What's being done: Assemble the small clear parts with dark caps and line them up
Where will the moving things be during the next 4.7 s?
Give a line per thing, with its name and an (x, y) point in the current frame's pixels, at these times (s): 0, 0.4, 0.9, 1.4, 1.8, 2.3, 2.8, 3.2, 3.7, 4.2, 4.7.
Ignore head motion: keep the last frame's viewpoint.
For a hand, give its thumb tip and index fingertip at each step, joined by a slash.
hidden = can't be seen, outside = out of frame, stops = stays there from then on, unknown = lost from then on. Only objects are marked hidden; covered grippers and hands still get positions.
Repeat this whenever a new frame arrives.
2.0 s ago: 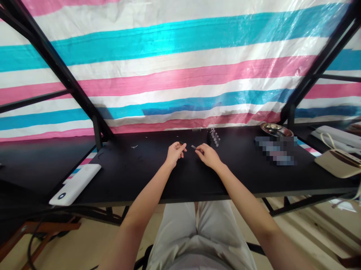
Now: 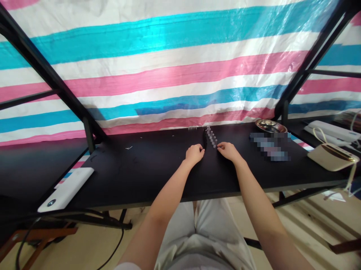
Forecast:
dark cap with thin stem: (203, 149) (203, 149) (205, 147) (204, 147) (195, 146) (189, 148) (189, 148) (191, 152) (190, 149) (189, 149) (158, 141)
small clear tube: (218, 147) (218, 147) (217, 147) (216, 148) (214, 147) (199, 151) (199, 152) (200, 152) (197, 149) (194, 152) (158, 137)
left hand: (204, 150)/(203, 151) (204, 149)/(204, 151) (205, 149)/(207, 143) (206, 149)/(206, 147) (198, 148)/(196, 146) (190, 148)/(188, 146) (192, 149)/(190, 147) (194, 154)/(193, 151) (193, 150)/(190, 149) (194, 151)/(193, 152) (161, 142)/(159, 142)
right hand: (218, 149)/(217, 147) (218, 149)/(216, 148) (217, 149)/(216, 148) (214, 149)/(216, 148) (213, 148)/(215, 148) (201, 156)/(201, 156) (201, 156)/(202, 156) (203, 153)/(203, 154) (200, 152)/(198, 149) (196, 155)/(194, 151) (200, 152)/(197, 152)

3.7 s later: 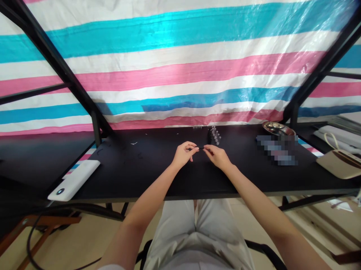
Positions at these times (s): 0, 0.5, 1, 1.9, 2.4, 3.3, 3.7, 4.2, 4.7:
dark cap with thin stem: (196, 148) (194, 147) (163, 137) stops
small clear tube: (202, 148) (199, 150) (163, 134) stops
dark cap with thin stem: hidden hidden hidden (210, 142) (209, 141) (180, 138) (186, 140) stops
small clear tube: hidden hidden hidden (218, 143) (218, 143) (193, 139) (194, 144) stops
left hand: (199, 149)/(196, 147) (200, 149)/(197, 150) (165, 139)/(164, 139) (193, 148)/(193, 141) (210, 146)/(210, 138) (181, 136)/(179, 139) (186, 139)/(183, 142) (186, 140)/(183, 142) (189, 143)/(186, 143)
right hand: (205, 151)/(203, 148) (201, 153)/(199, 150) (205, 151)/(202, 151) (228, 142)/(227, 140) (216, 143)/(219, 144) (195, 145)/(196, 145) (195, 148)/(196, 149) (194, 151)/(195, 150) (198, 148)/(199, 147)

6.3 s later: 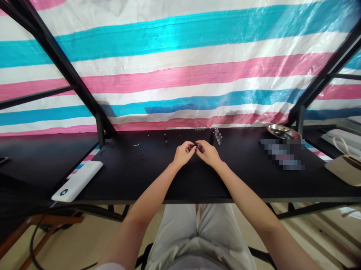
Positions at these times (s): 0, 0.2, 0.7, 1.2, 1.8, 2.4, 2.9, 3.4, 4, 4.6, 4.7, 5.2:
dark cap with thin stem: (192, 146) (192, 146) (191, 143) (185, 142) (170, 140) stops
small clear tube: (197, 146) (197, 145) (196, 143) (189, 143) (170, 135) stops
dark cap with thin stem: hidden hidden hidden hidden hidden hidden hidden hidden (211, 139) (212, 140) (211, 140) (191, 142)
small clear tube: hidden hidden hidden hidden hidden hidden hidden hidden (220, 142) (220, 142) (219, 142) (206, 141)
left hand: (195, 148)/(193, 147) (195, 148)/(193, 146) (196, 146)/(194, 143) (190, 144)/(189, 143) (172, 144)/(171, 144) (172, 141)/(170, 142) (172, 141)/(171, 142) (172, 143)/(170, 144) (208, 147)/(210, 138) (213, 144)/(212, 142) (211, 144)/(210, 143) (192, 141)/(190, 143)
right hand: (198, 150)/(195, 143) (198, 152)/(195, 141) (199, 152)/(195, 141) (199, 152)/(194, 143) (198, 154)/(192, 147) (198, 153)/(191, 146) (199, 153)/(192, 146) (202, 148)/(196, 144) (223, 144)/(227, 141) (218, 143)/(221, 143) (218, 143)/(220, 143) (207, 145)/(206, 145)

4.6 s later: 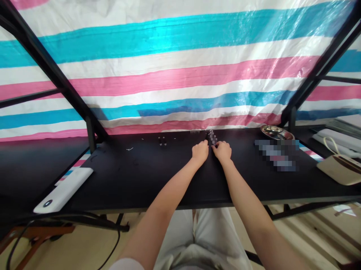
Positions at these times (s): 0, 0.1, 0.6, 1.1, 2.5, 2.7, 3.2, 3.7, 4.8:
dark cap with thin stem: (206, 143) (205, 143) (185, 146) (185, 147) (185, 148) (185, 145) (187, 145) stops
small clear tube: (215, 145) (214, 145) (200, 144) (195, 148) (191, 148) stops
left hand: (207, 147)/(207, 145) (206, 147)/(204, 146) (186, 145)/(184, 146) (187, 146)/(184, 148) (190, 149)/(188, 149) (188, 148)/(184, 141) (187, 149)/(190, 143) (185, 150)/(189, 142) (184, 151)/(191, 144)
right hand: (213, 146)/(215, 145) (212, 146)/(215, 146) (201, 148)/(201, 148) (196, 152)/(196, 152) (193, 151)/(191, 149) (194, 149)/(193, 147) stops

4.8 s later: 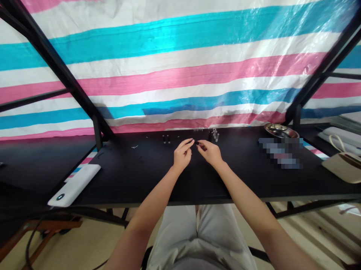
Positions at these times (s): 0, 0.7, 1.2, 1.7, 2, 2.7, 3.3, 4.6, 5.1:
dark cap with thin stem: (193, 143) (190, 144) (183, 143) (172, 141) stops
small clear tube: (197, 143) (195, 145) (188, 144) (173, 137) stops
dark cap with thin stem: hidden hidden hidden hidden hidden hidden hidden (204, 139) (191, 145)
left hand: (189, 148)/(195, 142) (195, 147)/(194, 147) (188, 144)/(187, 145) (175, 142)/(173, 143) (175, 141)/(173, 141) (175, 142)/(173, 142) (175, 143)/(173, 144) (205, 141)/(203, 139) (192, 145)/(191, 145)
right hand: (199, 146)/(197, 142) (197, 148)/(194, 145) (197, 149)/(194, 145) (195, 151)/(193, 148) (196, 151)/(193, 149) (199, 148)/(196, 146) (216, 137)/(215, 137) (215, 141)/(217, 141) (210, 147)/(211, 147)

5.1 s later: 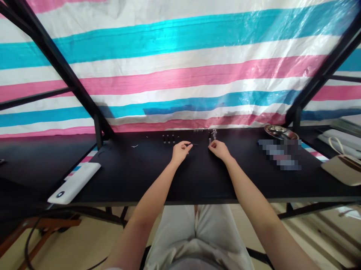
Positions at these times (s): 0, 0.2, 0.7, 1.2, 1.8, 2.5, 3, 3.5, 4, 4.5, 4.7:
dark cap with thin stem: (190, 145) (191, 144) (193, 145) (192, 145) (181, 142) (179, 139) stops
small clear tube: (210, 143) (199, 146) (200, 148) (197, 146) (185, 142) (179, 135) stops
left hand: (192, 145)/(191, 145) (191, 144)/(190, 144) (195, 147)/(193, 146) (196, 146)/(193, 146) (187, 143)/(186, 146) (180, 141)/(179, 142) (182, 144)/(178, 144) (186, 148)/(185, 151) (187, 148)/(186, 151) stops
right hand: (209, 147)/(210, 147) (202, 152)/(202, 152) (203, 151)/(203, 151) (199, 148)/(198, 147) (197, 149)/(195, 147) (197, 152)/(194, 152) (198, 150)/(196, 151) (216, 132)/(219, 132) (215, 133)/(216, 134) (209, 137)/(208, 134) (209, 137)/(208, 135)

